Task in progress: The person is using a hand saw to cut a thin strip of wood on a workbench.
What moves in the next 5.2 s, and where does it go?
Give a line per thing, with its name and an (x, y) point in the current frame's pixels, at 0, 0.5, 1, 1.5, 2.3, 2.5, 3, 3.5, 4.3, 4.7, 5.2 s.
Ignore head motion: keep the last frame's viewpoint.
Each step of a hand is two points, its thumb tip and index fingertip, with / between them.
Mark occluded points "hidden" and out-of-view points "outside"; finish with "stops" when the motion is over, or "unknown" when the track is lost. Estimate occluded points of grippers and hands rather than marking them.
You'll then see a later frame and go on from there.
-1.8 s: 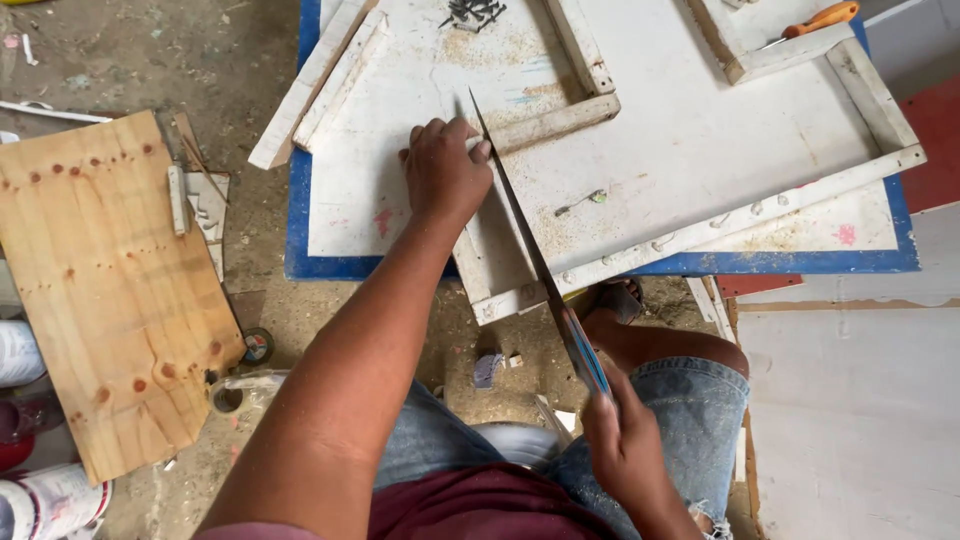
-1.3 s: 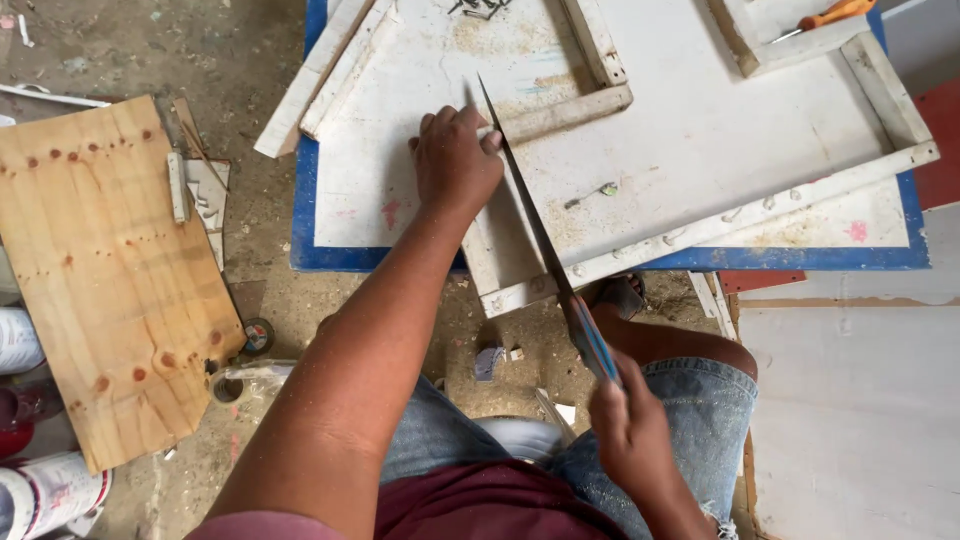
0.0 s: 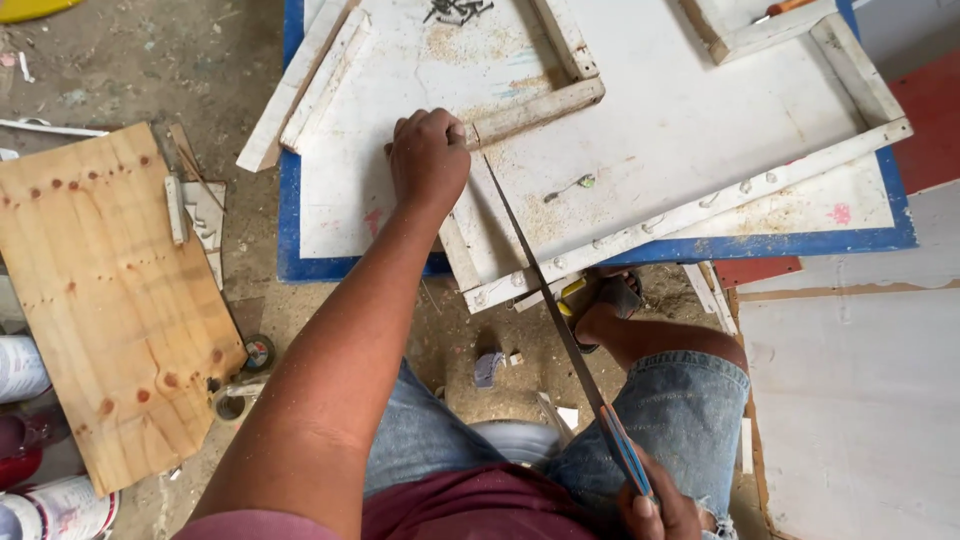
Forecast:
hand saw with blue and orange handle: (579, 364) (556, 311) (546, 285) (531, 251) (528, 225) (524, 227) (528, 224) (526, 221) (556, 297) (564, 317) (538, 251)
left hand: (449, 133)/(457, 143) (457, 137)/(456, 139) (464, 139)/(464, 134) (464, 139)/(460, 132) (478, 136)/(473, 128) stops
right hand: (642, 495)/(620, 439) (608, 421)/(592, 399) (596, 382)/(584, 360) (574, 340)/(562, 319) (568, 314)/(553, 297) (562, 316)/(550, 308) (575, 303)/(560, 298) (579, 307)/(561, 306) (613, 412)/(594, 397) (623, 437)/(602, 416) (582, 341)/(572, 327)

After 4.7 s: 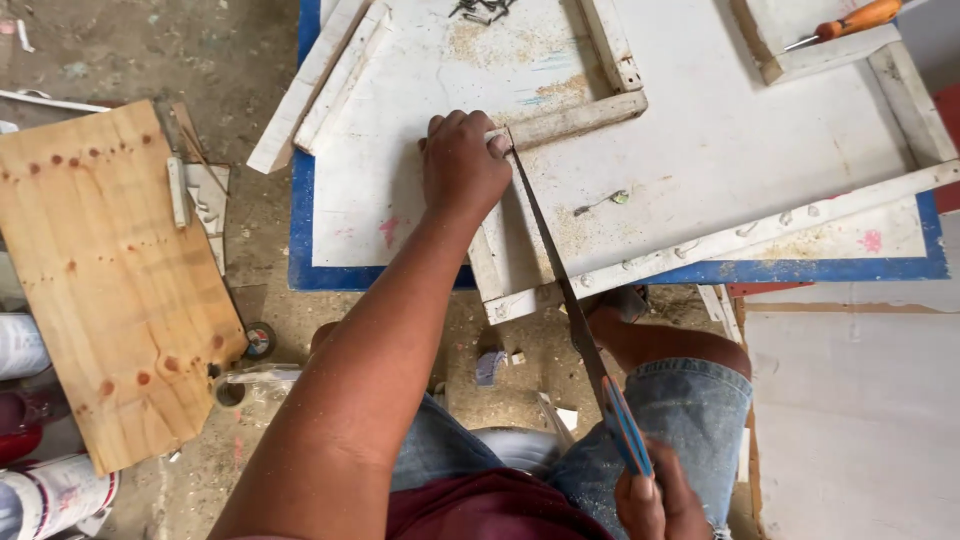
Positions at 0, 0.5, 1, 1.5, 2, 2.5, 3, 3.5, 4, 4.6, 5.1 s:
hand saw with blue and orange handle: (583, 339) (560, 270) (542, 230) (551, 249) (549, 248) (566, 299) (562, 296) stops
left hand: (496, 145)/(491, 137) (495, 144)/(495, 132) (493, 135)/(488, 129) (495, 139)/(489, 134) (503, 135)/(494, 133) (540, 274)/(530, 254) (516, 293)/(531, 269) (528, 282)/(537, 274) (539, 280)/(537, 281) (532, 285)/(542, 274) (493, 154)/(495, 125)
right hand: (640, 470)/(617, 443) (602, 367)/(591, 349) (579, 322)/(574, 310) (590, 347)/(581, 334) (600, 354)/(578, 312) (599, 403)/(587, 348) (598, 398)/(585, 347) (598, 398)/(585, 348) (608, 392)/(588, 346) (601, 399)/(589, 345) (583, 410)/(600, 359)

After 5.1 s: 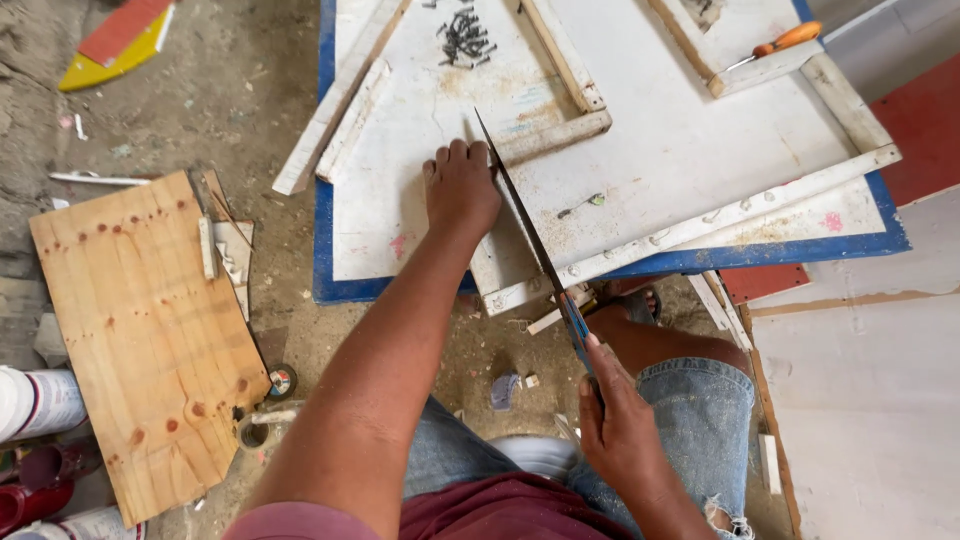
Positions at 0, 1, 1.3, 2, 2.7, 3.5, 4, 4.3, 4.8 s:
hand saw with blue and orange handle: (554, 283) (560, 293) (548, 274) (575, 323) (562, 290) (566, 304) (565, 302) (553, 280) (551, 274)
right hand: (583, 392)/(593, 341) (588, 396)/(596, 340) (578, 376)/(588, 326) (614, 442)/(623, 390) (591, 388)/(601, 338) (593, 405)/(602, 357) (596, 404)/(605, 351) (582, 381)/(592, 333) (581, 375)/(588, 323)

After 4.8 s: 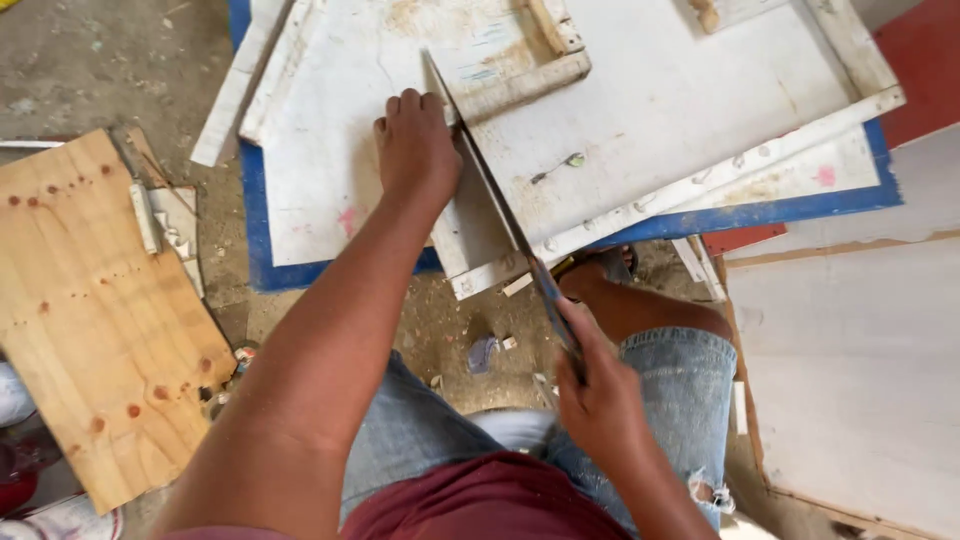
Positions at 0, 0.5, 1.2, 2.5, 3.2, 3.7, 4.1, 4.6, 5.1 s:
hand saw with blue and orange handle: (523, 249) (551, 307) (516, 239) (680, 373) (667, 334) (663, 328) (659, 323) (654, 314) (631, 335)
left hand: (434, 145)/(438, 106) (435, 140)/(436, 117) (430, 144)/(439, 107) (438, 139)/(454, 93) (449, 154)/(435, 111) (485, 295)/(491, 239) (521, 299)/(470, 228) (446, 160)/(371, 121) (532, 307)/(498, 252)
right hand: (559, 358)/(566, 303) (594, 437)/(605, 387) (550, 346)/(557, 291) (728, 486)/(715, 516) (707, 446)/(698, 466) unknown

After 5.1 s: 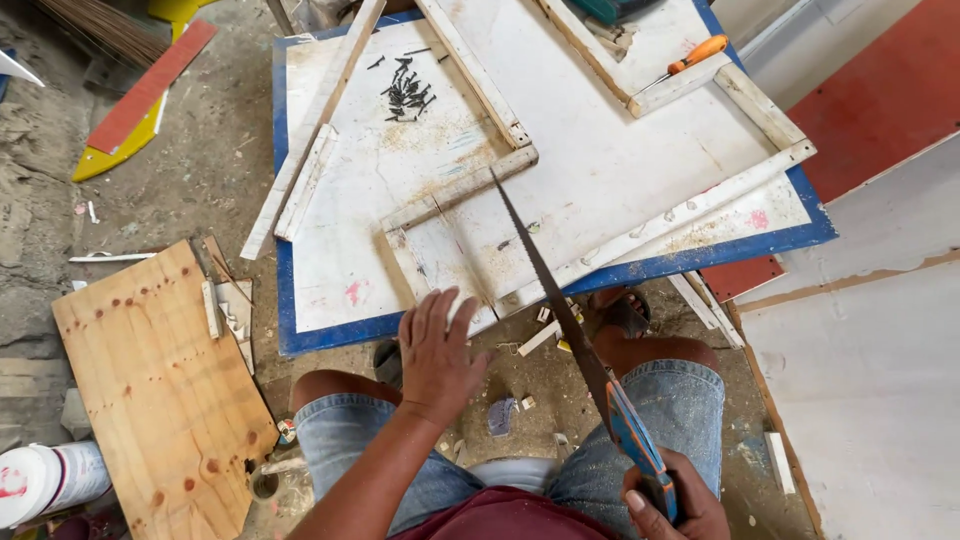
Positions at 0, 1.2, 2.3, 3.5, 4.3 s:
hand saw with blue and orange handle: (591, 368) (566, 408) (506, 304) (532, 336) (569, 408)
left hand: (499, 347)/(470, 304) (461, 286)/(454, 287) (478, 291)/(472, 292) (484, 293)/(482, 290) (468, 279)/(466, 279)
right hand: (627, 488)/(630, 455) (605, 526)/(615, 467) (548, 416)/(548, 369) (564, 445)/(569, 384) (610, 490)/(602, 448)

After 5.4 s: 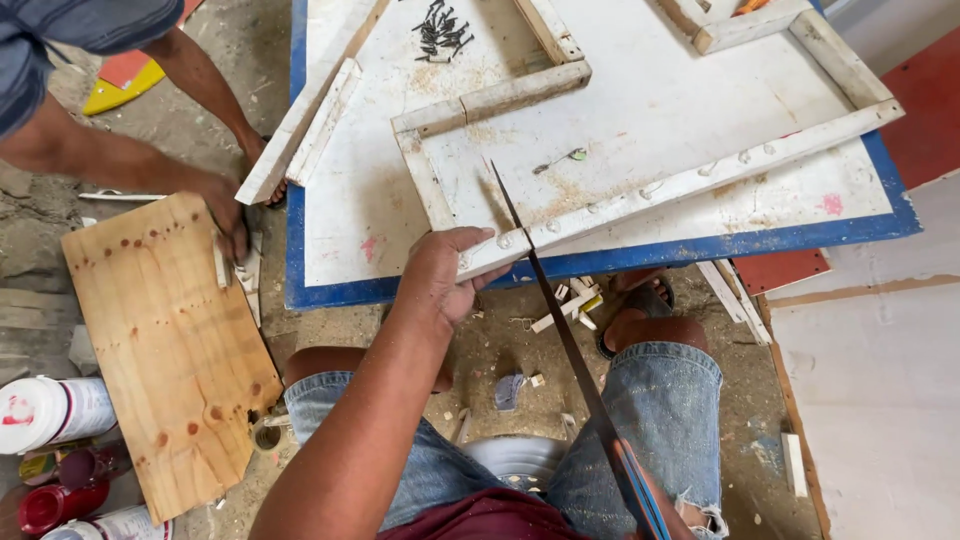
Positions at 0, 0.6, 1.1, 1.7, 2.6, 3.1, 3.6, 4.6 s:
hand saw with blue and orange handle: (585, 382) (587, 375) (580, 361) (525, 235) (583, 353) (552, 314) (534, 272) (518, 223)
white wooden panel with batten frame: (657, 108) (660, 100) (657, 103) (652, 105) (644, 98) (637, 100) (634, 86) (636, 98)
left hand: (487, 231)/(484, 227) (489, 229)/(488, 229) (490, 234)/(487, 236) (458, 175)/(438, 201) (433, 169)/(418, 190) (430, 168)/(424, 182) (427, 166)/(423, 184) (431, 178)/(437, 193)
right hand: (619, 506)/(622, 433) (613, 486)/(629, 431) (610, 481)/(620, 424) (554, 346)/(555, 294) (626, 470)/(625, 419) (594, 438)/(592, 376) (574, 403)/(577, 354) (553, 342)/(550, 307)

